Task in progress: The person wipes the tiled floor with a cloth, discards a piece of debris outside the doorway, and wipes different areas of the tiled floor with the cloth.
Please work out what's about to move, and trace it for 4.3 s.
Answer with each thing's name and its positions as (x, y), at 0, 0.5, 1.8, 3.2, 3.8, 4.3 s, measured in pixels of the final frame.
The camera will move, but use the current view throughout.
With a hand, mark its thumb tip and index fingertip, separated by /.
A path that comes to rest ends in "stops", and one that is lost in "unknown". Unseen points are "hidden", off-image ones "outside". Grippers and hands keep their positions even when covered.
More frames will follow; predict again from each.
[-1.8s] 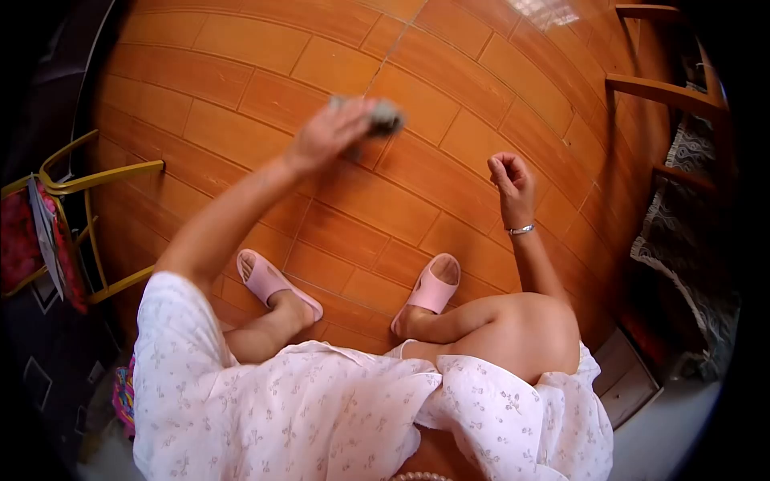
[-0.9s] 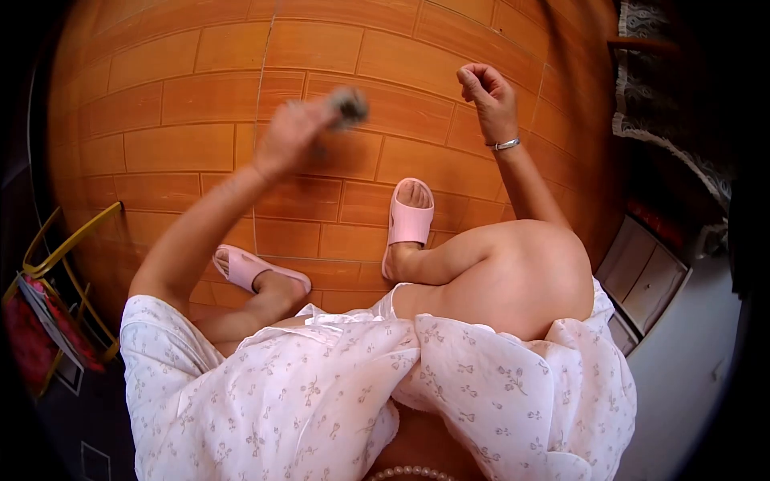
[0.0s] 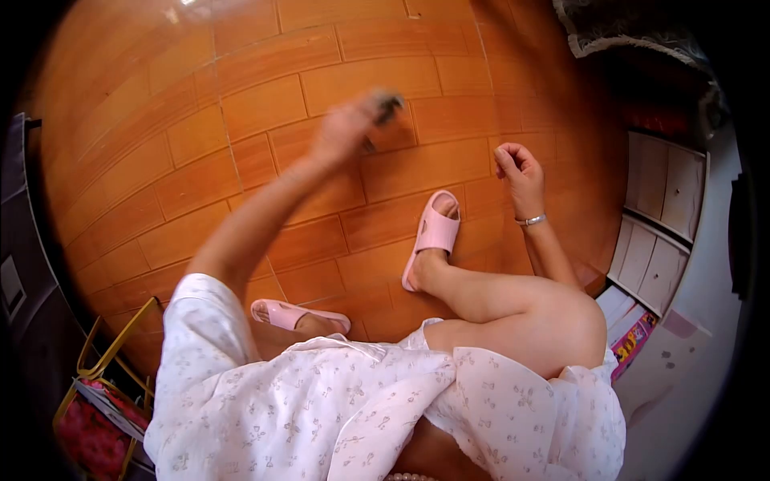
grey-green cleaning cloth: (380, 111) (366, 74) (329, 26) (343, 45) (449, 31) (407, 10)
small dark piece of debris: (414, 16) (414, 16) (414, 16) outside (493, 5) (495, 6)
left hand: (374, 116)/(385, 98) (357, 86)/(361, 69) (353, 43)/(359, 22) (367, 57)/(368, 43) (454, 36)/(458, 28) (407, 23)/(420, 11)
right hand: (499, 151)/(497, 152) (506, 122)/(503, 123) (448, 9)/(446, 14) outside (499, 2)/(494, 6) (508, 1)/(502, 4)

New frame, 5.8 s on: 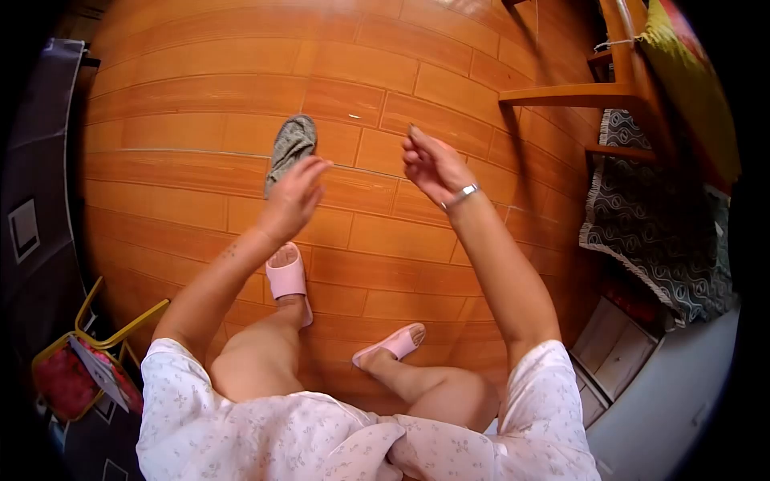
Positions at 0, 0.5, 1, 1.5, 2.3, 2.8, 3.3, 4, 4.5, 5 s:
small dark piece of debris: (411, 125) (494, 410) hidden hidden hidden hidden hidden hidden hidden hidden
left hand: (321, 187)/(328, 163) (178, 371)/(182, 362) unknown
right hand: (418, 128)/(414, 140) (496, 406)/(491, 417) unknown

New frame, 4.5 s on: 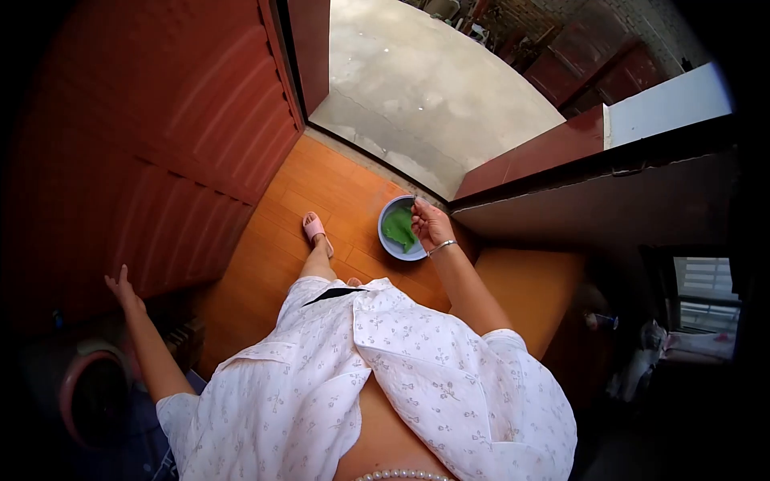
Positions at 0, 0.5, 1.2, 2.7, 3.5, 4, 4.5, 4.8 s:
small dark piece of debris: (415, 198) (396, 92) outside hidden hidden hidden hidden hidden
left hand: (123, 263)/(106, 276) (107, 194)/(93, 217) (112, 153)/(103, 168) (261, 96)/(260, 98) (330, 174)/(336, 174) (367, 369)/(366, 365) (380, 457)/(377, 453) (356, 478)/(351, 471)
right hand: (420, 199)/(417, 205) (397, 91)/(396, 97) outside (436, 153)/(439, 158) (294, 372)/(291, 371) (265, 445)/(262, 440) (233, 430)/(233, 425) (227, 446)/(225, 441)

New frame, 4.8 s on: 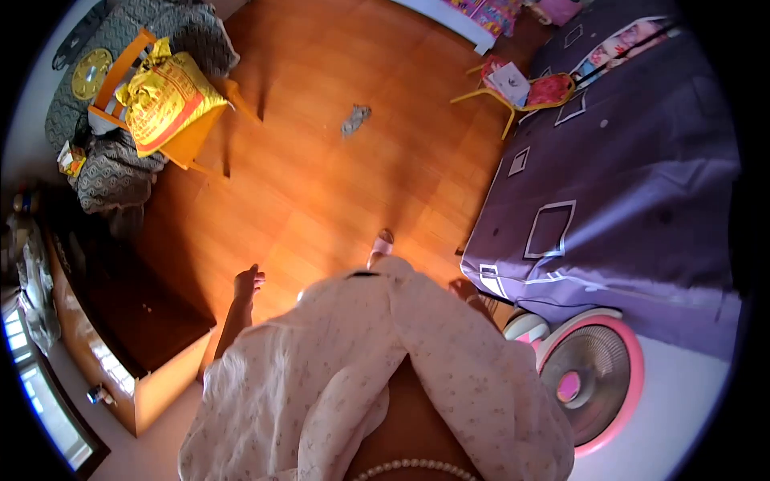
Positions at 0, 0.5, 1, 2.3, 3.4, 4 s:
left hand: (255, 265)/(263, 275) (278, 240)/(273, 240) (289, 103)/(287, 102) (333, 39)/(331, 46) (363, 91)/(359, 96) (348, 124)/(349, 127)
right hand: (446, 283)/(446, 287) (441, 123)/(441, 130) (454, 81)/(456, 87) outside (336, 79)/(336, 83) (333, 105)/(331, 110)

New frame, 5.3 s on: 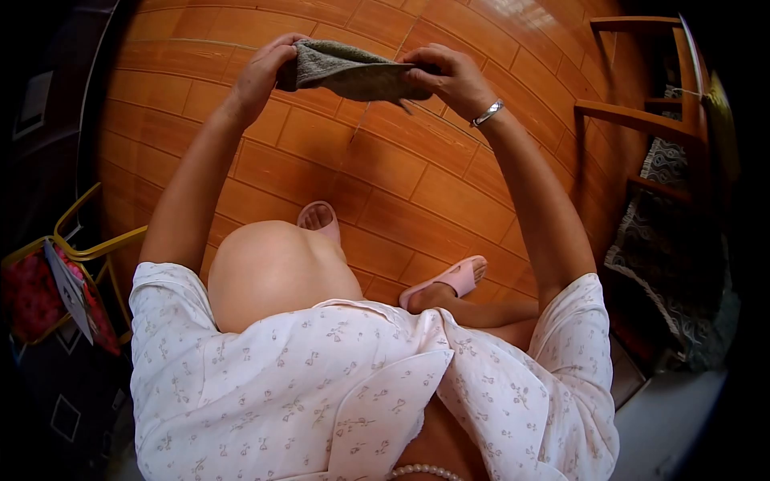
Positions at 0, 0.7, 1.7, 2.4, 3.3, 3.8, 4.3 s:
grey-green cleaning cloth: (353, 72) (342, 147) (372, 16) (402, 114) (405, 202) (518, 81) (541, 216)
left hand: (296, 47)/(314, 43) (290, 157)/(296, 148) (380, 23)/(386, 15) (351, 61)/(365, 38) stops
right hand: (405, 75)/(402, 62) (383, 153)/(380, 153) (393, 19)/(381, 11) (411, 134)/(401, 113) (417, 230)/(404, 214) (529, 68)/(524, 53) (561, 226)/(567, 224)

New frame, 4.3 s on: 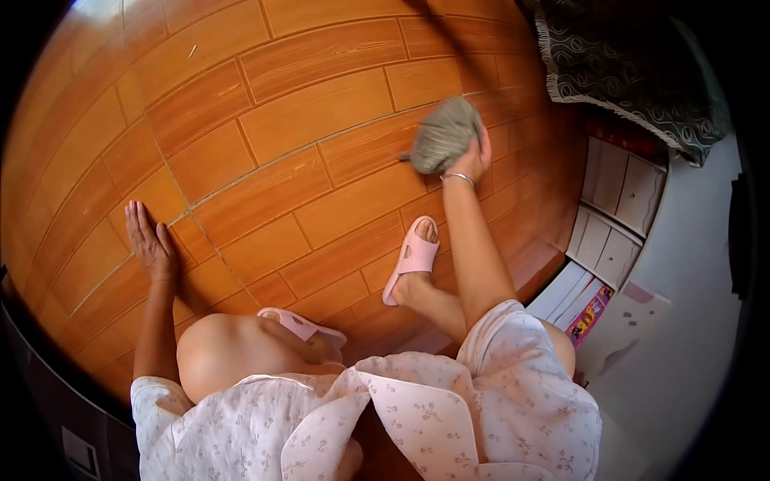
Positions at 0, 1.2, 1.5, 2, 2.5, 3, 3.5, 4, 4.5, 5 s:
grey-green cleaning cloth: (445, 136) (349, 121) (177, 135) (157, 359) (236, 393) (138, 242) (206, 371) (103, 210) (291, 245) (531, 117)
right hand: (474, 134)/(480, 122) (350, 131)/(348, 112) (180, 104)/(168, 92) (153, 365)/(131, 343) (200, 277)/(186, 269) (210, 278)/(194, 274) (249, 258)/(239, 262) (271, 248)/(260, 246) (235, 300)/(265, 125) (538, 112)/(538, 100)

